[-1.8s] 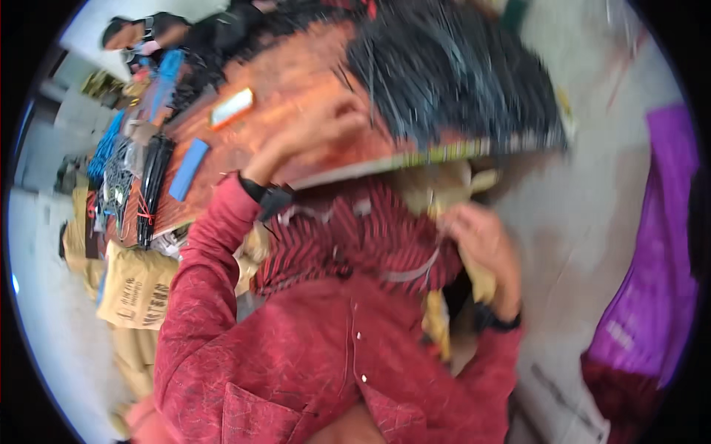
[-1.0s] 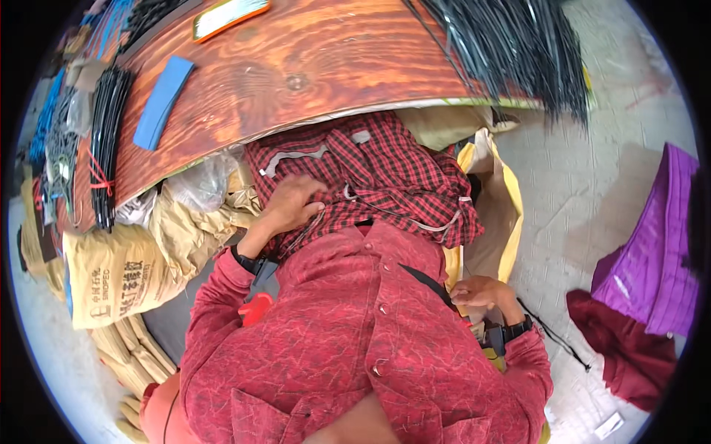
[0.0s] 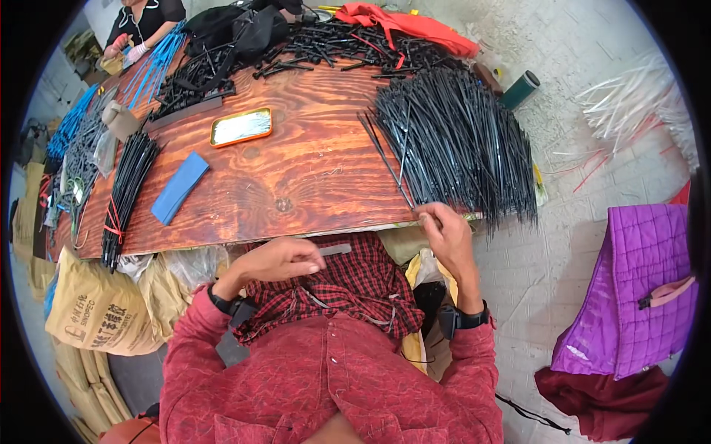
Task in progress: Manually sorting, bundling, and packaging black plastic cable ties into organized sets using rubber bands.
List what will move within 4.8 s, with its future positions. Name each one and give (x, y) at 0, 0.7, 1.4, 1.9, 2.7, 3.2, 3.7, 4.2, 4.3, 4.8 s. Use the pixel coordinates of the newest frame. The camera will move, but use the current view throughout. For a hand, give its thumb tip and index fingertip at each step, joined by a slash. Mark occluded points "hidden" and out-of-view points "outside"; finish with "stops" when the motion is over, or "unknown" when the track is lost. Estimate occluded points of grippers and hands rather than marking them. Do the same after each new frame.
handful of thin black strips: (389, 159) (381, 147) (377, 150) (374, 157) (365, 144) (347, 132) (342, 118) (329, 127) (325, 124) (321, 127)
left hand: (318, 272)/(321, 267) (363, 210)/(366, 201) (375, 143)/(374, 141) (382, 155)/(377, 143) (363, 142)/(363, 146) (336, 124)/(336, 129) (352, 118)/(350, 117) (352, 130)/(335, 118) (349, 131)/(331, 116) (344, 132)/(314, 112)
right hand: (422, 218)/(419, 212) (390, 172)/(403, 178) (385, 185)/(392, 185) (458, 166)/(467, 162) (400, 178)/(407, 171) (432, 162)/(432, 157) (445, 160)/(444, 154) (406, 181)/(403, 178) (395, 185)/(393, 181) (387, 185)/(382, 189)

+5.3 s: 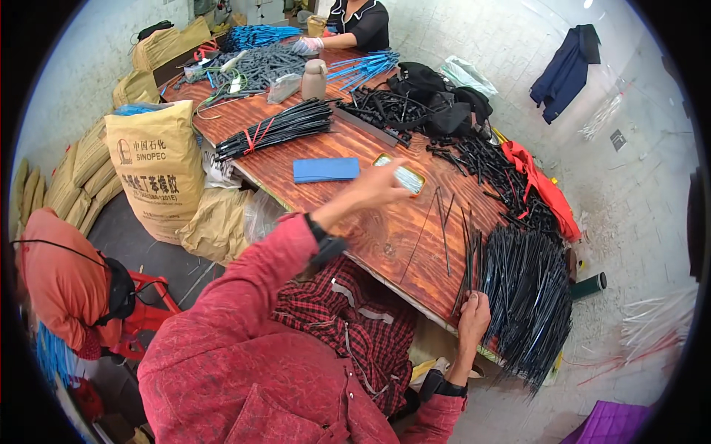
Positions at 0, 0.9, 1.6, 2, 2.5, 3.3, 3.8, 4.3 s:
blue rectangular pad: (325, 170) (453, 200) (466, 187) stops
bundle of thick black rods: (273, 129) (273, 129) (273, 129) (273, 129) (272, 135) (296, 159) (293, 157) (303, 160)
red binding string: (252, 138) (252, 138) (252, 138) (252, 138) (252, 138) (274, 176) (277, 168) (280, 171)
left hand: (407, 195)/(407, 163) (438, 209)/(455, 185) (418, 187)/(429, 178) (351, 179)/(359, 167) (319, 140)/(322, 116) (312, 160)/(292, 138) (263, 165)/(258, 147) (274, 192)/(272, 166)
right hand: (474, 295)/(470, 294) (461, 299)/(467, 297) (460, 304)/(465, 300) (463, 302)/(469, 297) (464, 319)/(467, 312) (392, 283)/(391, 277) (368, 290)/(366, 285) (311, 219)/(310, 218)

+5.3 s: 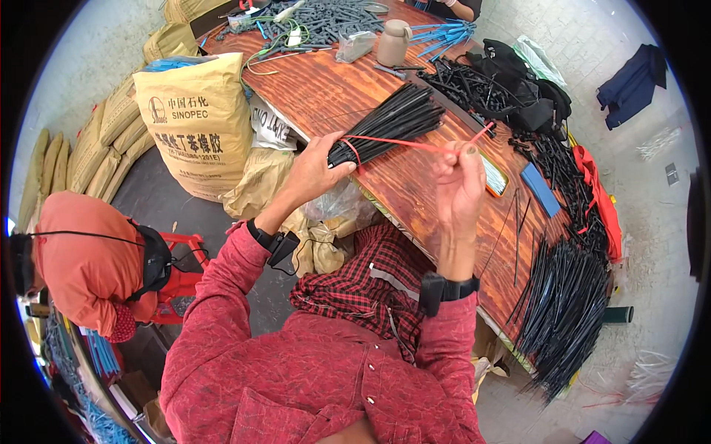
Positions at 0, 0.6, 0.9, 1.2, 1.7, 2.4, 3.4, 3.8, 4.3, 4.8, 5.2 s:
red binding string: (400, 142) (327, 195) (345, 155) (337, 194) (259, 219) (286, 228) (304, 164) (289, 231) (406, 311) (536, 401) hidden
left hand: (350, 167)/(340, 133) (326, 144)/(330, 139) (305, 149)/(316, 152) (333, 227)/(337, 233) (279, 170)/(292, 180) (295, 224)/(301, 228) (314, 143)/(318, 145) (311, 223)/(316, 233) (408, 309)/(391, 318) (428, 309)/(424, 312) (412, 302)/(409, 300)
right hand: (455, 151)/(445, 155) (341, 235)/(346, 236) (339, 224)/(337, 218) (369, 188)/(368, 178) (381, 159)/(384, 164) (386, 157)/(387, 171) (398, 150)/(417, 145) (383, 190)/(376, 178) (432, 346)/(424, 335) (515, 443)/(514, 435) (449, 407)/(445, 414)

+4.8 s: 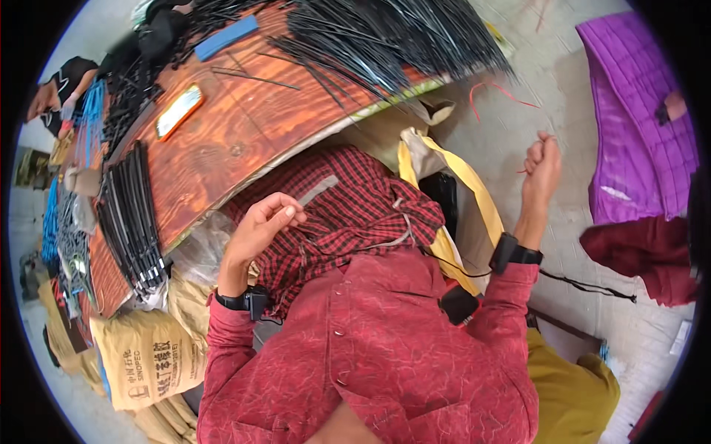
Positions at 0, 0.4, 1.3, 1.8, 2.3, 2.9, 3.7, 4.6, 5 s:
handful of thin black strips: (253, 77) (253, 77) (256, 81) (255, 118) (264, 154) (256, 139) (279, 124) (263, 95) (252, 120)
left hand: (293, 212)/(301, 214) (297, 218)/(299, 218) (260, 138)/(253, 129) (241, 122)/(245, 118) (235, 138)/(242, 135) (239, 126)/(249, 124) (256, 115)/(265, 116) (258, 89)/(266, 93) (221, 106)/(228, 104)
right hand: (549, 137)/(537, 133) (468, 192)/(476, 198) (305, 102)/(308, 95) (300, 134)/(308, 132) (367, 126)/(380, 124) (342, 136)/(348, 135) (314, 117)/(319, 96) (303, 112)/(307, 104) (322, 76)/(321, 68)

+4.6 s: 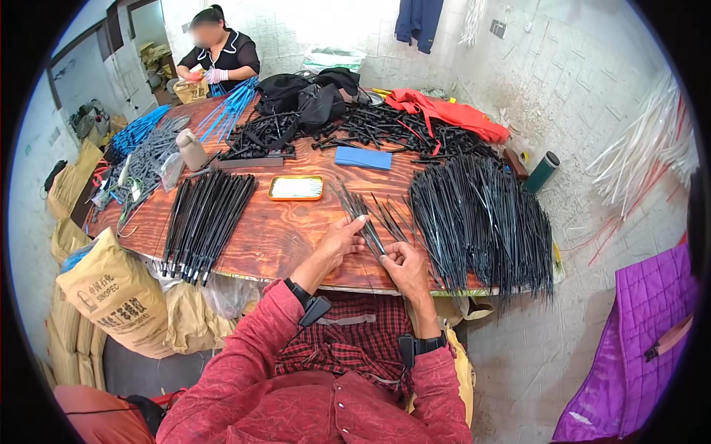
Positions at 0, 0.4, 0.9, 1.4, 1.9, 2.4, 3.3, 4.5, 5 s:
handful of thin black strips: (362, 222) (343, 234) (341, 237) (351, 256) (379, 230) (345, 261) (354, 249) (365, 220) (314, 225)
left hand: (362, 217)/(365, 223) (330, 209)/(335, 212) (334, 220)/(345, 220) (328, 216)/(336, 218) (349, 222)/(361, 224) (325, 224)/(330, 225) (334, 212)/(346, 207) (327, 213)/(339, 208) (286, 201)/(294, 201)
right hand: (382, 257)/(388, 251) (411, 239)/(414, 231) (357, 279)/(347, 283) (354, 273)/(354, 264) (369, 234)/(374, 220) (398, 252)/(408, 252) (378, 274)/(383, 274) (398, 204)/(382, 215) (384, 266)/(378, 268)

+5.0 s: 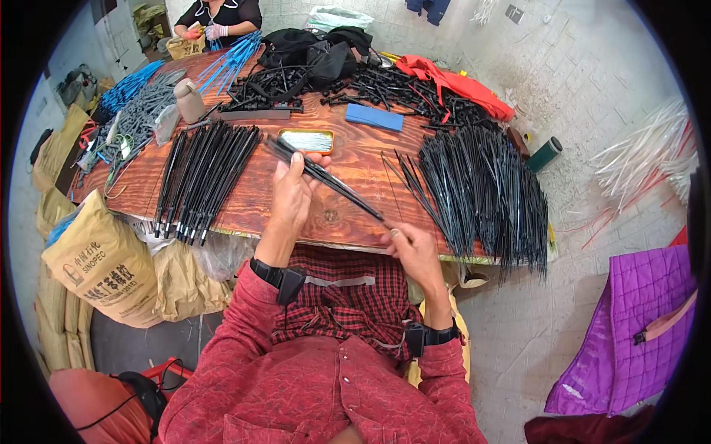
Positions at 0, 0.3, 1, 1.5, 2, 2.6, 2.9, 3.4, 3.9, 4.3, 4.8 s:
handful of thin black strips: (327, 180) (343, 204) (350, 207) (342, 189) (344, 172) (320, 174) (317, 188) (309, 195) (300, 184) (304, 162) (322, 161)
few thin black strips: (414, 186) (414, 186) (414, 186) (414, 186) (414, 186) (414, 186) (414, 186) (417, 187) (420, 185) (427, 181) (397, 171)
left hand: (298, 154)/(306, 154) (334, 164)/(336, 164) (348, 230)/(351, 231) (340, 178)/(346, 171) (343, 154)/(353, 148) (319, 141)/(334, 142) (317, 175)/(335, 169) (309, 188)/(322, 184) (312, 190)/(320, 188) (327, 173)/(335, 174) (341, 151)/(346, 153)
right hand: (397, 226)/(388, 229) (365, 274)/(354, 281) (364, 277)/(357, 282) (365, 282)/(358, 284) (367, 274)/(357, 272) (396, 253)/(399, 247) (408, 264)/(418, 262) (432, 233)/(437, 234) (443, 222)/(447, 226) (462, 218)/(461, 221) (437, 214)/(435, 217)

